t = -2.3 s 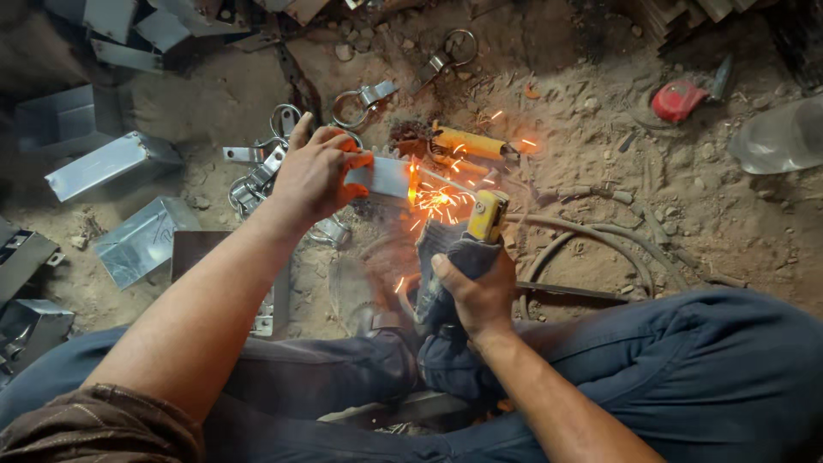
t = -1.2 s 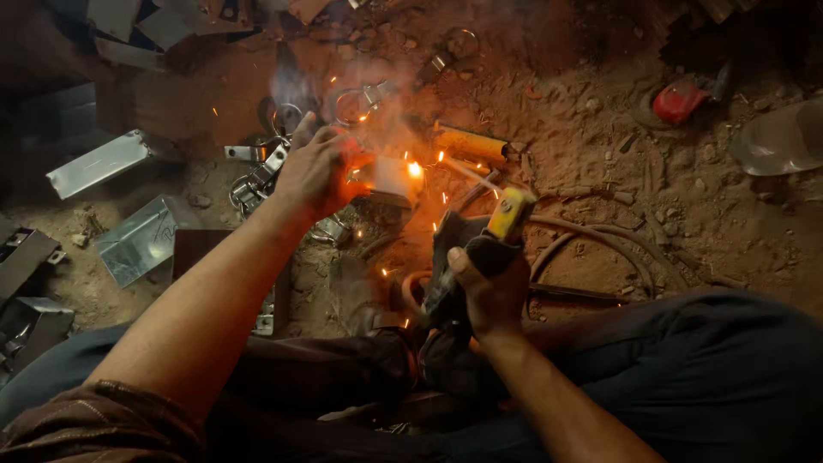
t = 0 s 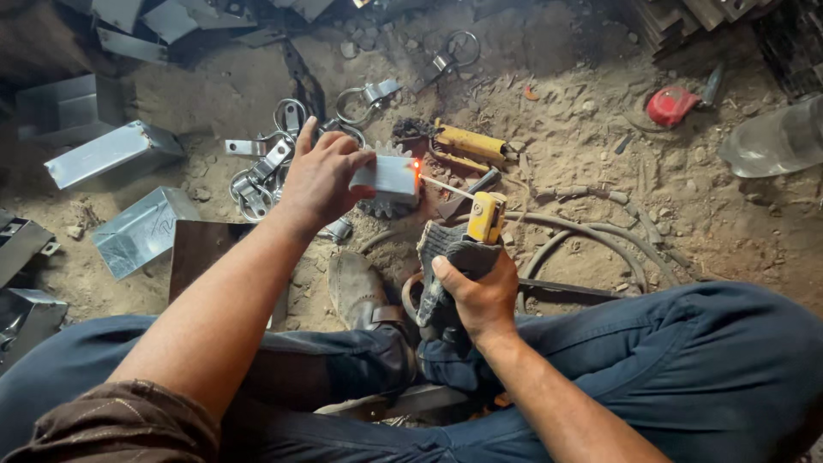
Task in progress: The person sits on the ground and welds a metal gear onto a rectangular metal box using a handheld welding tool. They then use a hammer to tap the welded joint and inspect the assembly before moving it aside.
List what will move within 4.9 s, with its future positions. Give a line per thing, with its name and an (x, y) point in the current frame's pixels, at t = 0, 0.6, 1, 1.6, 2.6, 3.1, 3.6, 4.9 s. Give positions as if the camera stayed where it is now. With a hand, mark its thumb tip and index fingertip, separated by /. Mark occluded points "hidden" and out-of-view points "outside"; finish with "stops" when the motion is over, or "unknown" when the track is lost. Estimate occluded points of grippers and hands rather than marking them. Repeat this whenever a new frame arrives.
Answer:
yellow welding electrode holder with dark cloth wrap: (480, 237) (478, 238) (507, 229) (490, 242) (472, 240) (496, 236) (502, 231) (514, 231)
left hand: (368, 198)/(373, 158) (367, 177)/(368, 158) (367, 192)/(369, 150) (347, 211)/(354, 158) (337, 192)/(337, 142) (342, 193)/(338, 139) (359, 203)/(361, 149) (386, 126)/(387, 134)
right hand: (438, 262)/(451, 249) (439, 267)/(448, 261) (455, 255)/(476, 248) (445, 265)/(456, 255) (432, 265)/(449, 253) (446, 257)/(459, 248) (455, 250)/(467, 240) (468, 245)/(482, 244)

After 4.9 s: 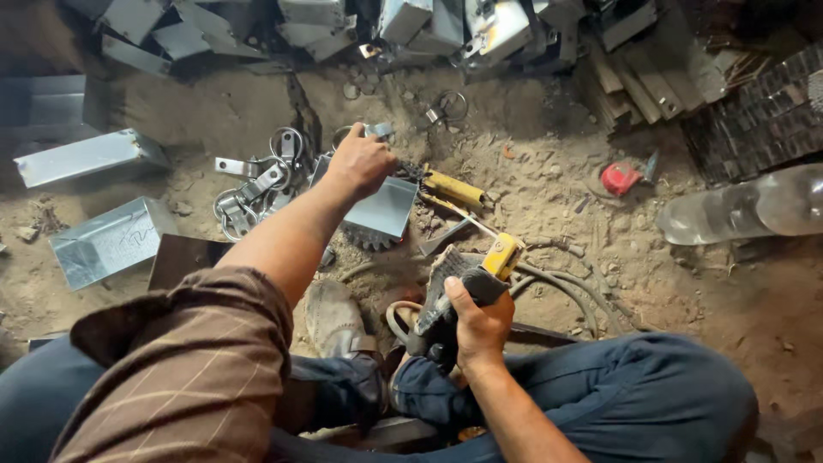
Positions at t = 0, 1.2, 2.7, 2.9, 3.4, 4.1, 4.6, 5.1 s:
yellow welding electrode holder with dark cloth wrap: (492, 271) (458, 273) (462, 272) (461, 273) (464, 271) stops
rectangular sheet-metal box: (365, 199) (351, 211) stops
left hand: (382, 167)/(381, 174) (367, 294)/(361, 266) (361, 250)/(348, 224) stops
right hand: (451, 280)/(463, 281) (423, 296)/(450, 277) (429, 296)/(450, 273) stops

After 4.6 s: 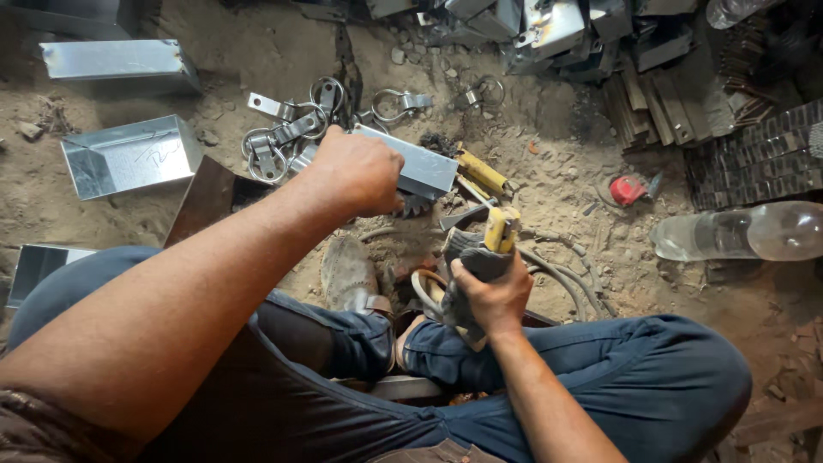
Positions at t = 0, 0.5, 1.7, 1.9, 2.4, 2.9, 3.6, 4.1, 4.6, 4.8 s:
yellow welding electrode holder with dark cloth wrap: (495, 246) (491, 248) (497, 248) (500, 249) (509, 250) (509, 250) (497, 253) (497, 249) (544, 219) (514, 224)
rectangular sheet-metal box: (404, 162) (404, 162) (404, 162) (404, 162) (408, 168) (415, 165) (415, 169) (416, 167) stops
left hand: (393, 210)/(384, 181) (394, 210)/(383, 180) (366, 167)/(362, 153) (323, 104)/(328, 99) (405, 200)/(422, 140) (408, 185)/(418, 152) (404, 187)/(420, 146) (404, 190)/(418, 150) (405, 177)/(420, 156) (401, 178)/(422, 158)
right hand: (456, 262)/(479, 249) (455, 264)/(478, 255) (460, 263)/(482, 250) (461, 263)/(486, 251) (467, 261)/(493, 253) (465, 261)/(491, 250) (460, 270)/(483, 253) (459, 265)/(481, 250) (494, 238)/(510, 231) (476, 240)/(498, 231)

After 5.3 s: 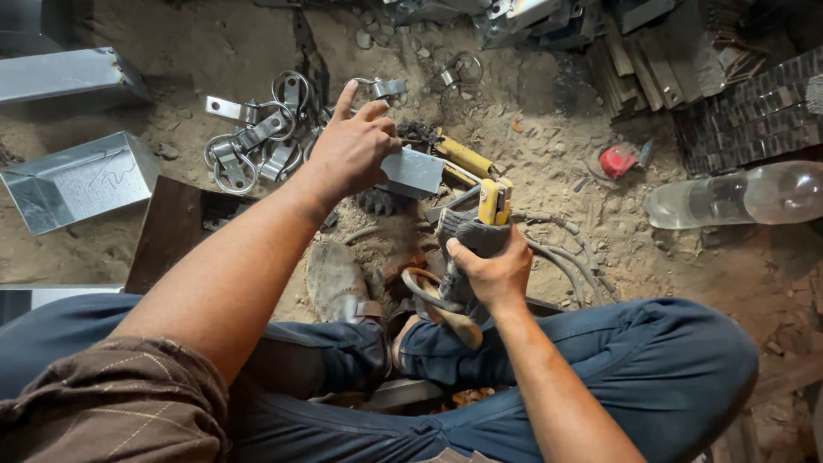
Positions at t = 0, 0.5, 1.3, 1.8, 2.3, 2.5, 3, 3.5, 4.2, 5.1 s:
yellow welding electrode holder with dark cloth wrap: (490, 221) (489, 223) (489, 223) (489, 221) (490, 224) (490, 222) (498, 222) (494, 227) (472, 232) (489, 229)
right hand: (453, 241)/(476, 228) (453, 243)/(477, 227) (451, 242)/(474, 224) (453, 242)/(475, 227) (453, 243)/(477, 223) (454, 241)/(478, 221) (457, 245)/(475, 228) (457, 247)/(479, 231) (453, 259)/(482, 239) (454, 251)/(477, 235)

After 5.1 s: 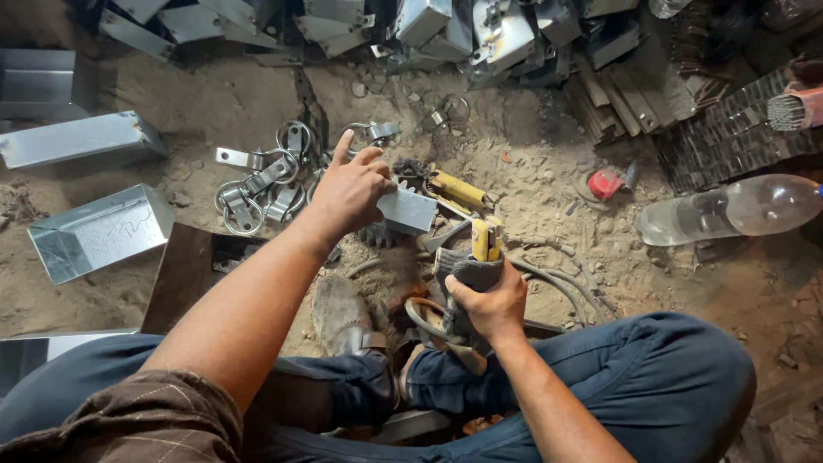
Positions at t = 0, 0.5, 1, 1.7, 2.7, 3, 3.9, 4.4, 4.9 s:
left hand: (373, 220)/(391, 193) (373, 218)/(393, 193) (375, 198)/(393, 182) (374, 220)/(391, 196) (371, 181)/(380, 175) (375, 215)/(386, 183) (366, 223)/(368, 182) stops

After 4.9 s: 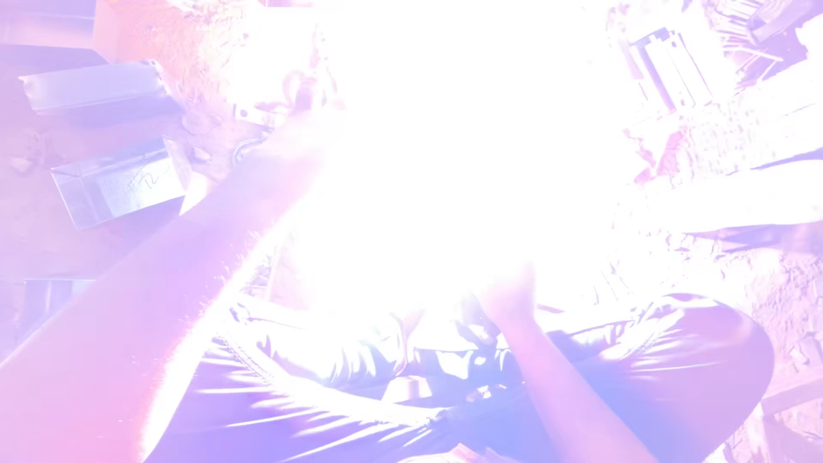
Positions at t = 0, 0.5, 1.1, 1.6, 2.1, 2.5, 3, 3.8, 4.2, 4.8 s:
yellow welding electrode holder with dark cloth wrap: (494, 238) (494, 238) (494, 236) (505, 247) (497, 252) (490, 249) (488, 245) (512, 239) (508, 239) (571, 174)
left hand: (373, 191)/(377, 149) (373, 194)/(379, 154) (364, 195)/(353, 163) (362, 188)/(379, 158) (368, 197)/(377, 161) (367, 197)/(375, 160) (359, 196)/(355, 166) (364, 199)/(372, 163) (364, 204)/(369, 169) (361, 200)/(364, 159)
right hand: (470, 262)/(482, 255) (461, 261)/(484, 243) (463, 262)/(474, 251) (470, 274)/(492, 261) (464, 276)/(488, 258) (458, 274)/(484, 255) (459, 275)/(475, 263) (471, 261)/(493, 245) (469, 258)/(492, 246) (525, 215)/(545, 189)

